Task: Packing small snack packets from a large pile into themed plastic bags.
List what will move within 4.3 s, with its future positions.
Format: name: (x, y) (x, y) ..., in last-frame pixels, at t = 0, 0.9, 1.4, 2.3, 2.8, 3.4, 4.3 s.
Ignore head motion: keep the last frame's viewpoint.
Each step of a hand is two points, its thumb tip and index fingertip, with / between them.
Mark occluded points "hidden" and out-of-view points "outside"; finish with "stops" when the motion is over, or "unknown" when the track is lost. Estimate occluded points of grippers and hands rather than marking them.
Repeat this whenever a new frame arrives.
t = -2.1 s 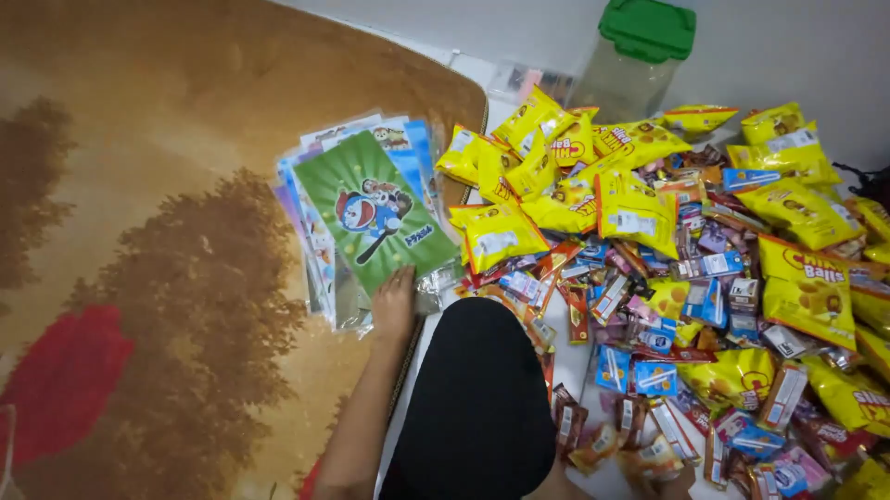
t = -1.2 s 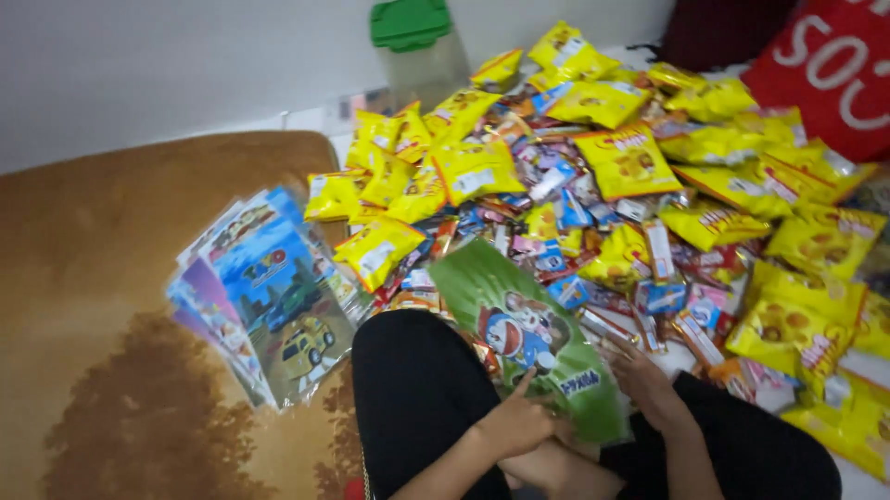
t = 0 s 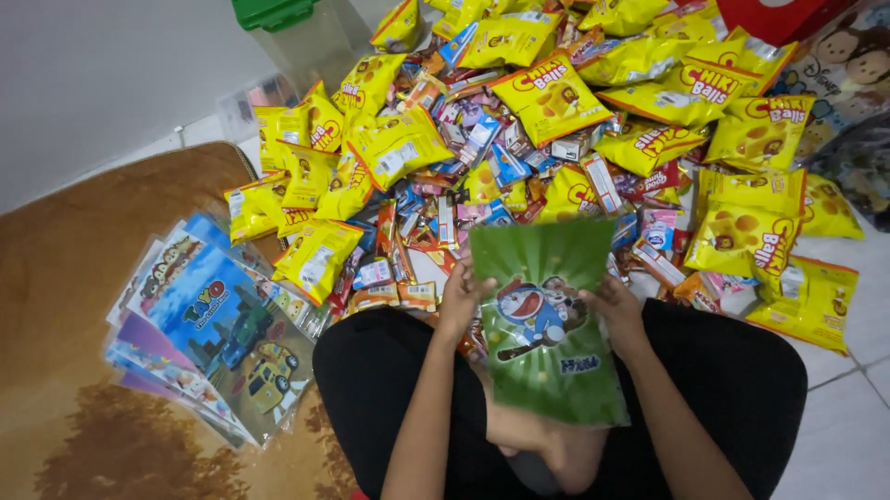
green Doraemon plastic bag: (547, 322) (545, 347) (549, 358) (554, 362) stops
small pink and blue milk carton: (493, 275) (493, 275) (493, 275) (493, 275) (495, 278) (447, 268) (517, 293)
left hand: (491, 282)/(481, 261) (507, 297)/(506, 282) (511, 316)/(504, 304) (488, 291)/(481, 261) (509, 297)/(482, 267) (414, 257)/(437, 264) (531, 315)/(513, 282)
right hand: (579, 293)/(589, 271) (572, 293)/(578, 290) (579, 277)/(582, 283) (565, 309)/(575, 297) (562, 310)/(575, 290) (560, 309)/(574, 286) (560, 310)/(570, 294)

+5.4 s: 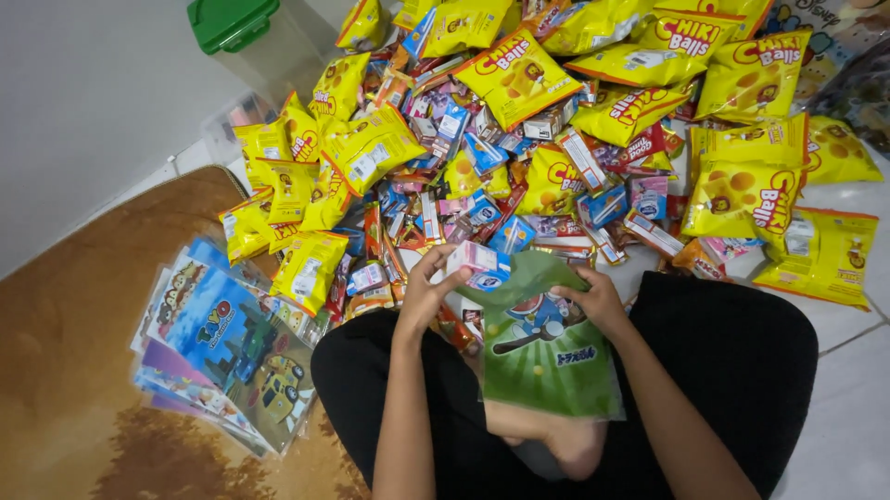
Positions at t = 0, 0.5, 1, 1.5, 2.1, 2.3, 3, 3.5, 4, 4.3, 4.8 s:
green Doraemon plastic bag: (548, 337) (547, 344) (545, 350) (525, 339) (513, 351) (513, 353) (512, 355) (509, 350) (527, 329) (538, 329) (538, 327)
small pink and blue milk carton: (478, 265) (500, 279) (491, 282) (388, 269) (417, 302) (420, 317) (433, 298) (440, 286) (472, 278) stops
left hand: (470, 272)/(460, 247) (502, 294)/(493, 262) (492, 296)/(481, 263) (381, 271)/(387, 261) (442, 317)/(428, 272) (439, 325)/(433, 283) (454, 310)/(443, 270) (468, 301)/(458, 266) (479, 295)/(482, 265) (468, 277)/(486, 262) (482, 303)/(479, 286)
right hand: (548, 290)/(553, 276) (553, 287)/(558, 273) (525, 294)/(526, 279) (513, 287)/(526, 277) (505, 289)/(515, 276) (505, 289)/(515, 275) (498, 309)/(504, 296) (493, 285)/(500, 278) (538, 272)/(544, 267) (566, 266)/(568, 258) (584, 277)/(578, 255)

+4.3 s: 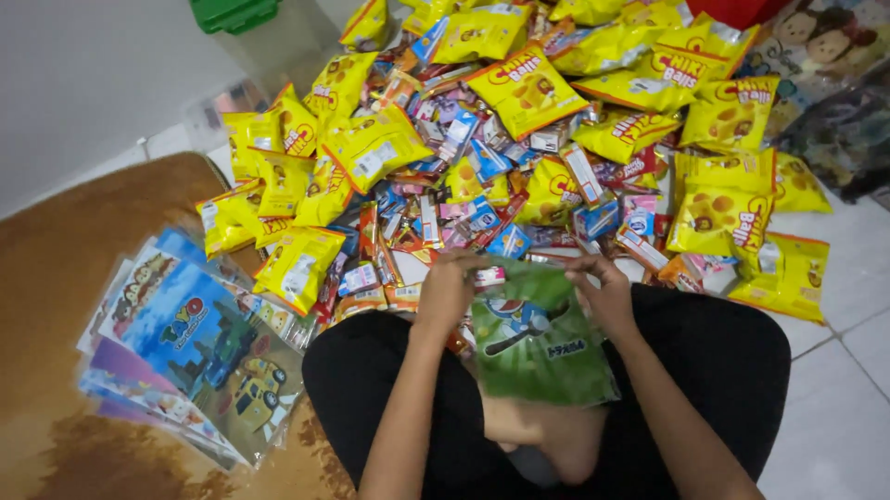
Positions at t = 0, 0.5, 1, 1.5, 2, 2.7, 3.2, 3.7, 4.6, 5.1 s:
orange wafer bar packet: (553, 254) (555, 264) (589, 268) (520, 281) stops
brown snack packet: hidden hidden hidden hidden hidden hidden (559, 255) (541, 287) (533, 294) (533, 294)
red cookie packet: hidden hidden hidden hidden hidden hidden hidden hidden (607, 240) (551, 290)
left hand: (472, 280)/(490, 266) (494, 304)/(491, 287) (486, 302)/(486, 291) (489, 310)/(488, 286) (494, 312)/(496, 287) (492, 309)/(496, 289) stops
right hand: (567, 274)/(569, 266) (577, 287)/(572, 265) (599, 279)/(610, 267) (524, 289)/(527, 277) (558, 265)/(560, 247) (618, 272)/(616, 264) (580, 256)/(584, 243) (538, 276)/(542, 274) (626, 238)/(629, 227) (561, 286)/(561, 278)

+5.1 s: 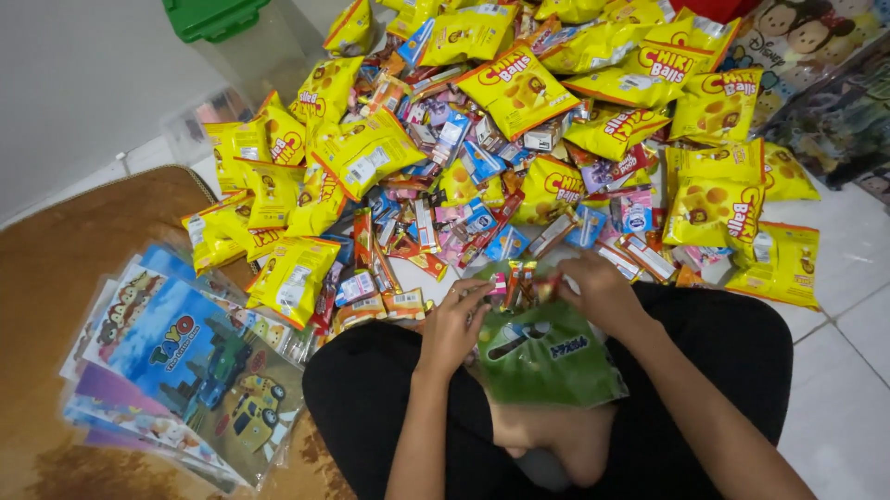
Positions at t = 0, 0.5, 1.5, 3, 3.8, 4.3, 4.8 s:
small pink candy packet: hidden hidden hidden hidden (448, 239) (413, 250) (500, 285)
left hand: (487, 307)/(493, 288) (485, 305)/(493, 286) (489, 297)/(500, 283) (477, 287)/(489, 274) (441, 222)/(444, 213) (405, 244)/(406, 229) (519, 288)/(509, 273)
right hand: (557, 283)/(557, 275) (575, 292)/(555, 281) (601, 248)/(600, 243) (605, 320)/(601, 302) (598, 308)/(589, 298) stops

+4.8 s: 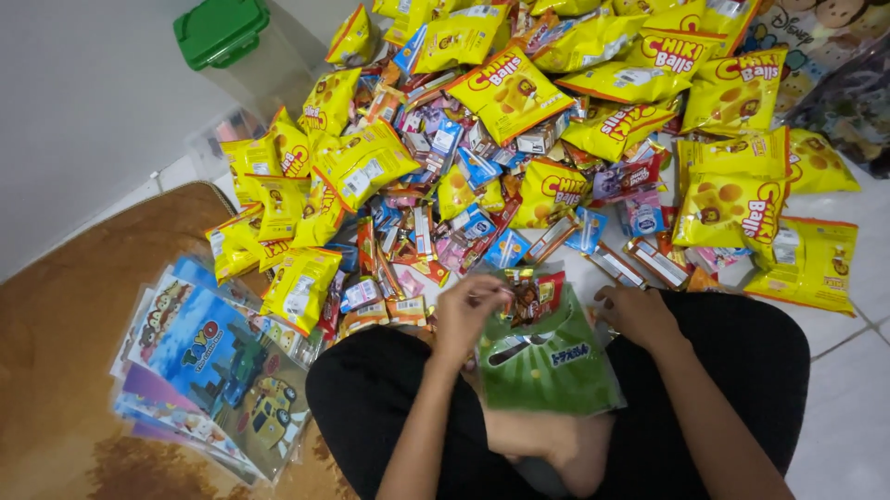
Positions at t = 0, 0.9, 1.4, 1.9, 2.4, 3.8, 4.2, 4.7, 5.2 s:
green Doraemon plastic bag: (547, 347) (543, 345) (535, 346) (512, 290) (529, 313) (514, 196) (516, 200) (490, 203) (474, 210)
left hand: (514, 296)/(504, 281) (472, 300)/(495, 291) (455, 291)/(461, 295) (419, 255)/(433, 257) (409, 281)/(386, 257) (500, 301)/(482, 275) (501, 318)/(490, 280) stops
right hand: (603, 313)/(600, 301) (565, 319)/(559, 296) (585, 282)/(584, 284) (608, 232)/(604, 234) (656, 235)/(682, 209) (532, 292)/(544, 279) (537, 307)/(540, 280) (542, 299)/(541, 273) (550, 291)/(545, 282)

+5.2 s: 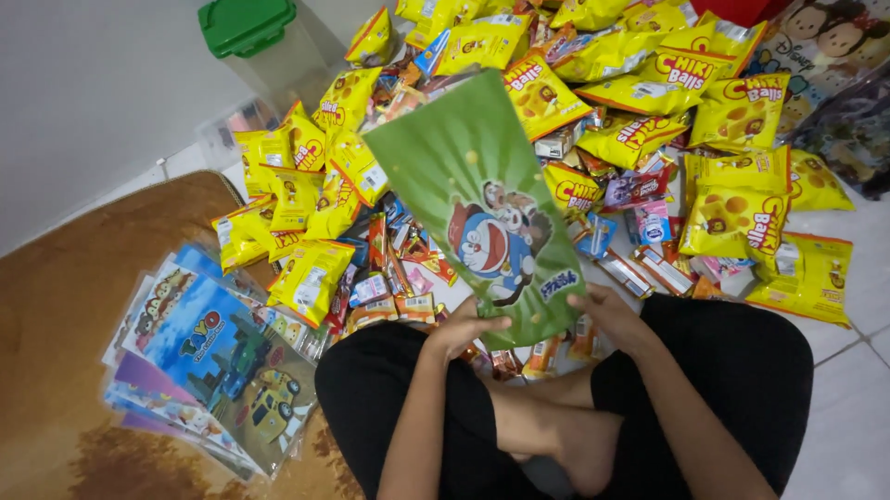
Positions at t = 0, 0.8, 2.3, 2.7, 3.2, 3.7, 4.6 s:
green Doraemon plastic bag: (487, 215) (522, 221) (554, 241) (560, 233) (548, 228) (557, 240) (561, 229)
left hand: (507, 323)/(497, 291) (490, 274)/(496, 286) (528, 358)/(525, 296) (514, 310)/(503, 292) (497, 299)/(482, 286) (537, 338)/(515, 294) (533, 340)/(510, 300)
right hand: (559, 297)/(554, 288) (553, 312)/(563, 284) (577, 292)/(559, 297) (566, 289)/(553, 282) (565, 306)/(558, 290) (545, 321)/(544, 302) (561, 305)/(559, 287)

